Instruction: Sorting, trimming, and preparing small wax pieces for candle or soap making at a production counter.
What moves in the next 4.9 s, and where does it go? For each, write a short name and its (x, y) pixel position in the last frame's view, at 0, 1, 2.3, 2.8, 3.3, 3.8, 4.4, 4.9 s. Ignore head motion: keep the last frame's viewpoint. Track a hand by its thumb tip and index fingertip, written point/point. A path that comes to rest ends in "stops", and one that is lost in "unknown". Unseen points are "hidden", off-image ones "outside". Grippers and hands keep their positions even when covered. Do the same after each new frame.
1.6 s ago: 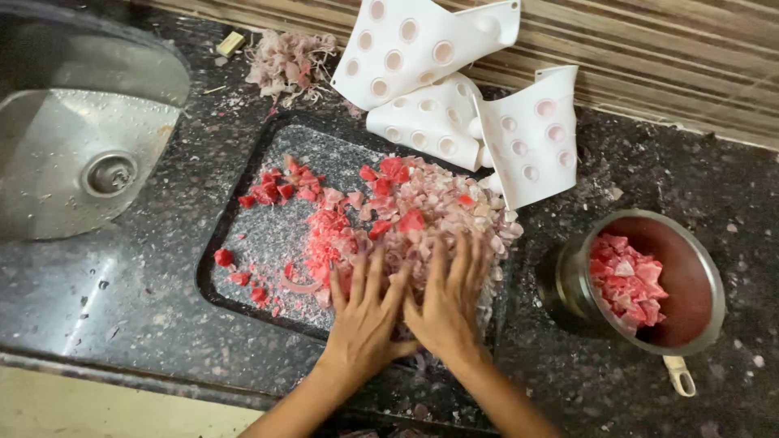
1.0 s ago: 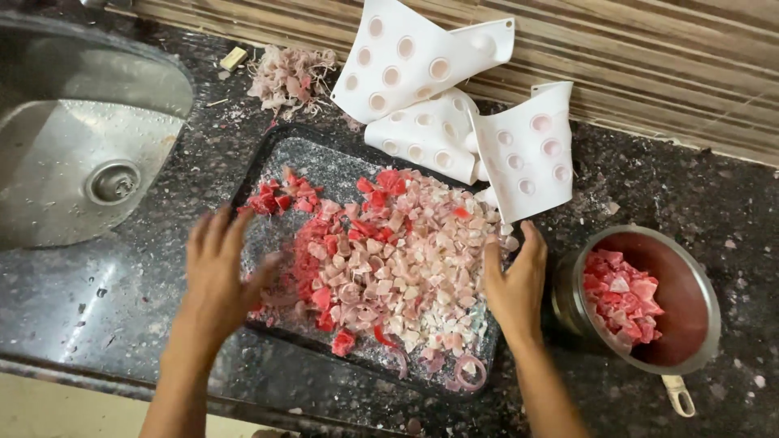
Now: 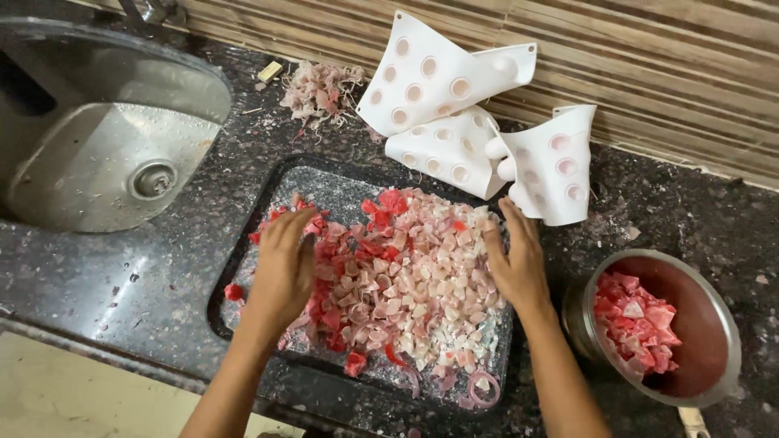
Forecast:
handful of pink and red wax pieces: hidden hidden hidden hidden hidden (406, 266) (418, 274) (429, 277)
left hand: (308, 241)/(312, 210) (360, 345)/(364, 243) (327, 257)/(320, 198) (398, 243)/(386, 207) (345, 227)/(344, 207) (380, 251)/(375, 223) (375, 252)/(405, 227) (397, 253)/(425, 228)
right hand: (487, 227)/(501, 201) (433, 342)/(444, 264) (427, 254)/(436, 222) (405, 233)/(409, 211) (453, 253)/(453, 236) (419, 237)/(424, 214) (457, 244)/(428, 218) (457, 250)/(434, 225)

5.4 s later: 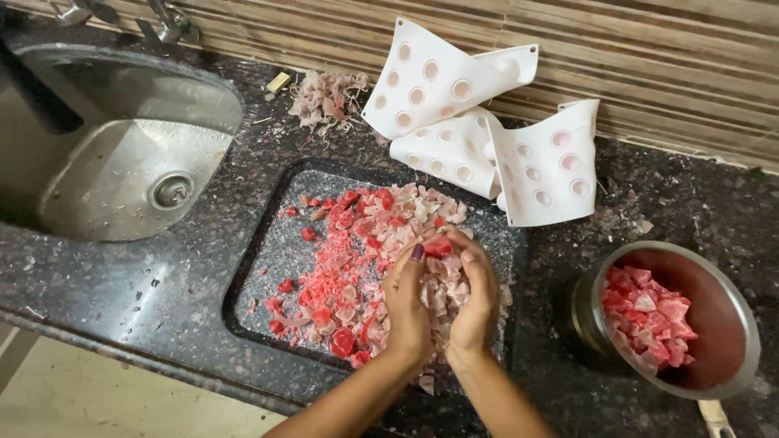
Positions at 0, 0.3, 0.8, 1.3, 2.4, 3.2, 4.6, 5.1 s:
handful of pink and red wax pieces: (442, 282) (454, 285) (678, 304) (649, 301) stops
left hand: (416, 254)/(442, 245) (430, 255)/(452, 238) (678, 247)/(690, 262) (651, 245)/(662, 235) (604, 277)/(595, 251) (379, 377)/(352, 275) (361, 182)/(349, 156) (359, 236)/(376, 213)
right hand: (471, 255)/(450, 233) (491, 259)/(468, 237) (778, 278)/(729, 248) (661, 321)/(655, 289) (657, 330)/(655, 306) (411, 375)/(448, 275) (408, 203)/(416, 174) (406, 273)/(401, 241)

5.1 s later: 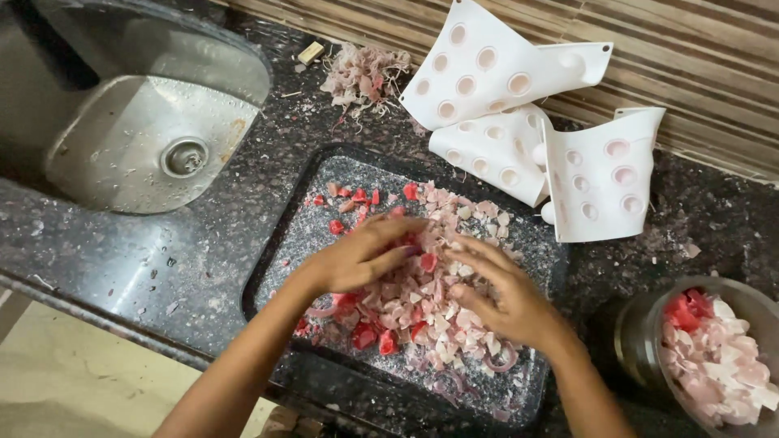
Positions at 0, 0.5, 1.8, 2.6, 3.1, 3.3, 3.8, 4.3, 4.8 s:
handful of pink and red wax pieces: hidden (458, 269) (466, 281) (778, 363) (755, 363) stops
left hand: (411, 252)/(426, 225) (447, 242)/(447, 219) (424, 253)/(460, 237) outside (730, 302)/(709, 313) (715, 295)/(732, 285) (719, 304)/(733, 283) (735, 308)/(747, 281) (731, 312)/(741, 283)
right hand: (453, 294)/(447, 256) (474, 260)/(470, 229) (509, 253)/(477, 252) outside outside outside/(777, 350) (702, 372)/(726, 327) (756, 416)/(744, 361) (729, 436)/(727, 370)

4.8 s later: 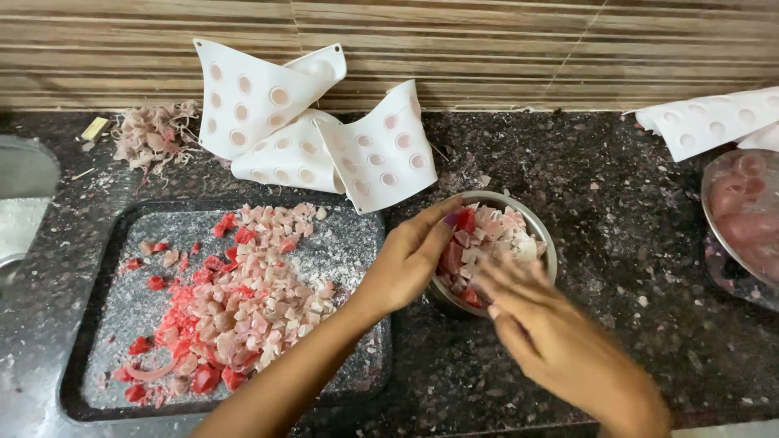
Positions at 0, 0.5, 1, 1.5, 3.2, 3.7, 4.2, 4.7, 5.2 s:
round steel plate with pink wax shells: (744, 217) (744, 217) (744, 217) outside (639, 215) hidden hidden hidden hidden
long steel ladle: hidden hidden outside outside hidden hidden (296, 283) outside outside
left hand: (447, 224)/(459, 199) (482, 240)/(478, 200) (469, 239)/(456, 192) (714, 303)/(726, 264) (564, 324)/(553, 285) (489, 361)/(470, 334) outside outside outside
right hand: (492, 318)/(479, 268) (508, 304)/(528, 249) (589, 293)/(591, 235) outside unknown

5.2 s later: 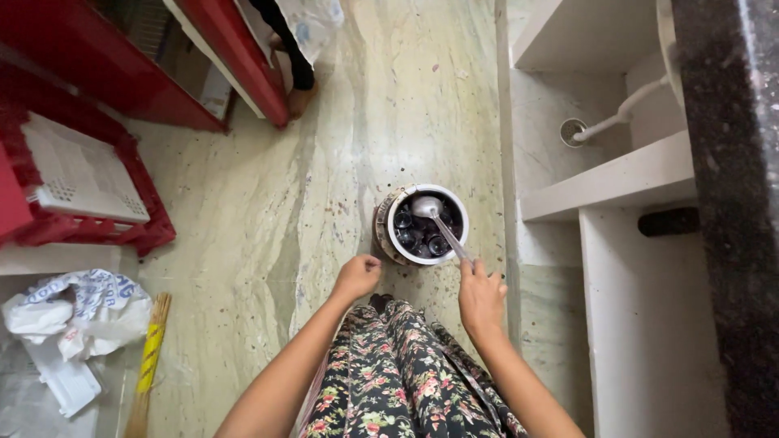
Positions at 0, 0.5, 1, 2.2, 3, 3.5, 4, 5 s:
long steel ladle: (448, 234) (448, 243) (453, 269) (461, 271) (453, 250) (463, 254) (460, 281) outside
left hand: (377, 267)/(376, 262) (373, 262)/(370, 257) (381, 247)/(376, 242) (380, 237)/(374, 229) (367, 245)/(363, 238) (368, 240)/(366, 233) (370, 241)/(368, 234) (446, 273)/(452, 264)
right hand: (469, 278)/(466, 260) (487, 306)/(474, 279) (487, 313)/(478, 294) (487, 307)/(480, 291) (475, 285)/(472, 274) (492, 294)/(484, 277) (486, 309)/(479, 296) outside

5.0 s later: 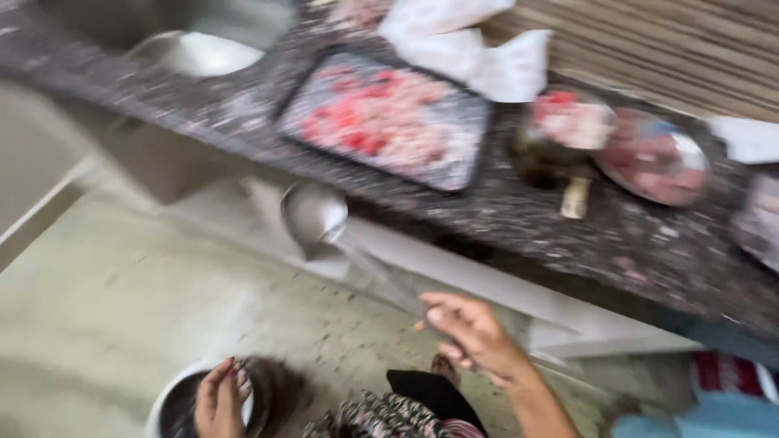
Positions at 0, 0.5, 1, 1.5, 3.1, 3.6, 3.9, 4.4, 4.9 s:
steel pot: (560, 137) (560, 137) (560, 137) (560, 137) (170, 25) (172, 12) (172, 12) hidden hidden
round steel plate with pink wax shells: (651, 158) (651, 158) (651, 158) (651, 158) (651, 158) (651, 158) (651, 158) (651, 158) (623, 153)
knife with cream handle: (577, 192) (577, 192) (577, 192) (584, 182) hidden (503, 126) (490, 113) (601, 143) (707, 178)
long steel ladle: (371, 268) outside outside stops
handful of pink and red wax pieces: (570, 119) (570, 119) (570, 119) (570, 119) (165, 14) (169, 1) (169, 1) hidden hidden
left hand: (231, 373)/(231, 362) (491, 238)/(491, 226) (569, 154)/(554, 163) (524, 105)/(514, 112) (142, 48)/(160, 69) (149, 34)/(134, 58) (389, 104)/(352, 69) (516, 172)/(525, 138) (608, 156)/(585, 150)
right hand: (439, 318)/(425, 301) outside (709, 213)/(710, 204) (577, 196)/(578, 197) (538, 100)/(535, 110) (495, 131)/(502, 130) (499, 134)/(508, 133) (596, 171)/(606, 169) (691, 198)/(692, 201)

